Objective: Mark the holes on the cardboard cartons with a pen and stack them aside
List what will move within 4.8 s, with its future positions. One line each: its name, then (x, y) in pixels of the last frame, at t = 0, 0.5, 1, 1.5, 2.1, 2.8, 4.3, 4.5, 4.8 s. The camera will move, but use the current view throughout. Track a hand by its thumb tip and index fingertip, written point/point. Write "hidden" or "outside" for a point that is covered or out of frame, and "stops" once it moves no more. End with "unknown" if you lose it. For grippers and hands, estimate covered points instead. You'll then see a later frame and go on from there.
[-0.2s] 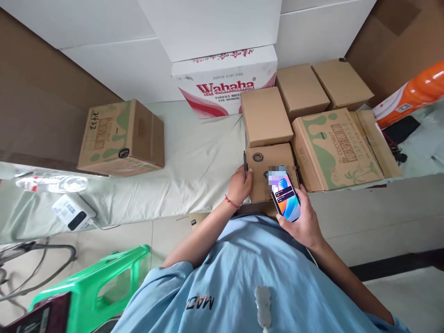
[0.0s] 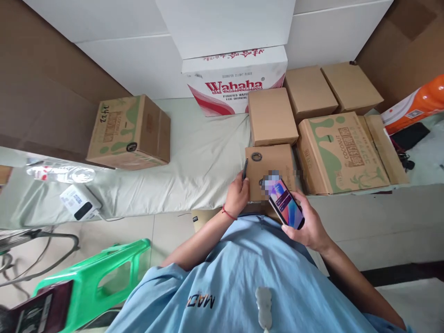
black smartphone: (284, 203) (253, 188) (289, 184) (283, 182) stops
black and white marker pen: (245, 169) (163, 184) (262, 182) (270, 175) stops
small flat brown carton with round hole: (271, 171) (212, 176) (212, 176) (212, 176) (216, 173) (214, 182) (228, 183) (227, 184) (216, 178)
left hand: (247, 176)/(250, 173) (175, 184)/(174, 185) (267, 187)/(266, 179) (216, 205)/(222, 216) (215, 213)/(204, 191) (207, 209)/(203, 193) (205, 205)/(219, 200) (202, 201)/(215, 197) (188, 193)/(210, 191)
right hand: (280, 224)/(288, 193) (251, 208)/(258, 178) (277, 199)/(298, 186) (279, 195)/(290, 181) (241, 183)/(238, 179) (244, 195)/(241, 184) (244, 194)/(243, 185) stops

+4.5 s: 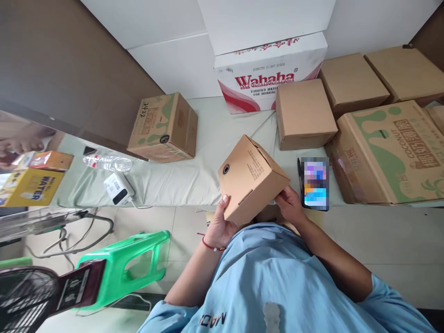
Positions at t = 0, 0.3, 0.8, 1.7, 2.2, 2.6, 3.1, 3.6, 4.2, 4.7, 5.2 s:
black and white marker pen: (300, 177) (300, 177) (300, 177) (300, 177) (300, 177) (300, 177) (300, 177) (305, 185) (303, 187) (272, 171) (248, 177)
small flat brown carton with round hole: (252, 180) (242, 173) (246, 171) (243, 177) (251, 180) (252, 177) (242, 194) (243, 199) (253, 191) (244, 184) (244, 184)
left hand: (227, 195)/(239, 193) (215, 185)/(235, 186) unknown
right hand: (271, 193)/(269, 187) (272, 193)/(269, 187) (285, 184)/(276, 176) (274, 197)/(272, 197) (266, 204)/(275, 197) (270, 207)/(283, 184) (284, 212)/(270, 198) (297, 164)/(307, 159) (293, 162)/(295, 160) (268, 149)/(278, 150) (238, 180)/(238, 178)

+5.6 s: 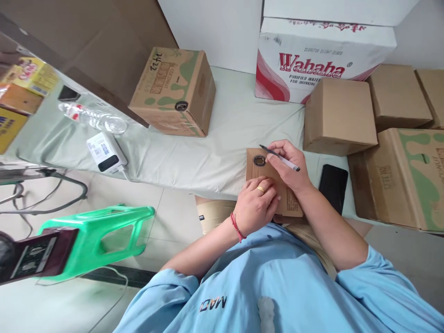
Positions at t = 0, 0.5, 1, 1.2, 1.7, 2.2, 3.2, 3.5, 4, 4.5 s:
black and white marker pen: (280, 158) (278, 155) (282, 151) (284, 149) (281, 155) (278, 157) (287, 152) (290, 153) (308, 176) (318, 182)
right hand: (266, 155)/(267, 152) (263, 161)/(261, 159) (267, 156)/(266, 156) (270, 155)/(270, 157) (266, 160)/(264, 159) (263, 164)/(262, 163) (273, 159)/(274, 161) (272, 158)/(272, 160) (311, 183)/(302, 170) (312, 195)/(346, 190)

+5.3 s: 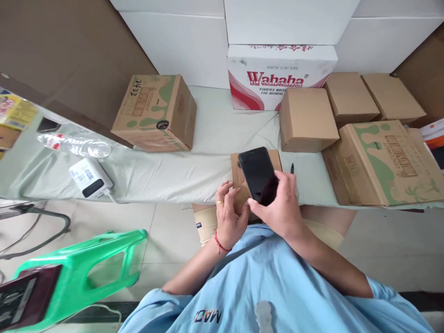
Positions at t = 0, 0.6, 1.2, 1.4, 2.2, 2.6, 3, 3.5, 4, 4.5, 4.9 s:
black smartphone: (259, 175) (261, 175) (312, 184) (311, 183) (319, 185) stops
small flat brown carton with round hole: (250, 183) (250, 183) (262, 181) (249, 191) (148, 173) stops
plain brown taped carton with torn corner: (308, 118) (308, 118) (308, 118) (308, 118) (308, 118) (305, 119) (292, 125) (253, 160) (257, 155) (254, 161) (264, 162)
left hand: (245, 200)/(241, 190) (239, 206)/(227, 197) (244, 203)/(241, 208) (226, 209)/(227, 213) (176, 207)/(181, 212) (262, 150)/(263, 155) (270, 139)/(270, 136) (227, 198)/(233, 189) (253, 210)/(251, 186) (233, 190)/(226, 175) (244, 204)/(235, 188)
right hand: (255, 196)/(274, 172) (252, 194)/(274, 169) (302, 197)/(322, 183) (304, 193)/(324, 178) (355, 176)/(361, 164) (315, 139)/(328, 123) (307, 136)/(305, 141) (278, 182)/(277, 170) (291, 181)/(295, 188) (278, 197)/(274, 188) (282, 201)/(281, 182)

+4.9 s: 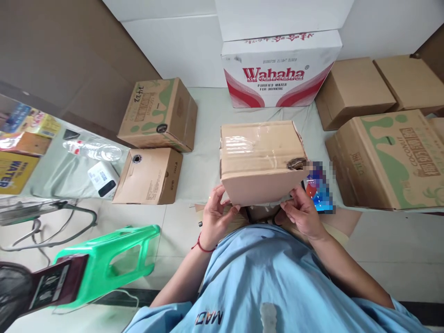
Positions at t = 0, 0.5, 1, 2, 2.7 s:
plain brown taped carton with torn corner: (262, 162) (228, 173) (213, 187) (245, 174) (248, 165)
left hand: (240, 205)/(232, 189) (228, 203)/(226, 203) (229, 240)/(222, 216) unknown
right hand: (279, 202)/(280, 183) (279, 217)/(262, 202) (244, 244)/(222, 235) (261, 183)/(233, 164) (285, 170)/(288, 160)

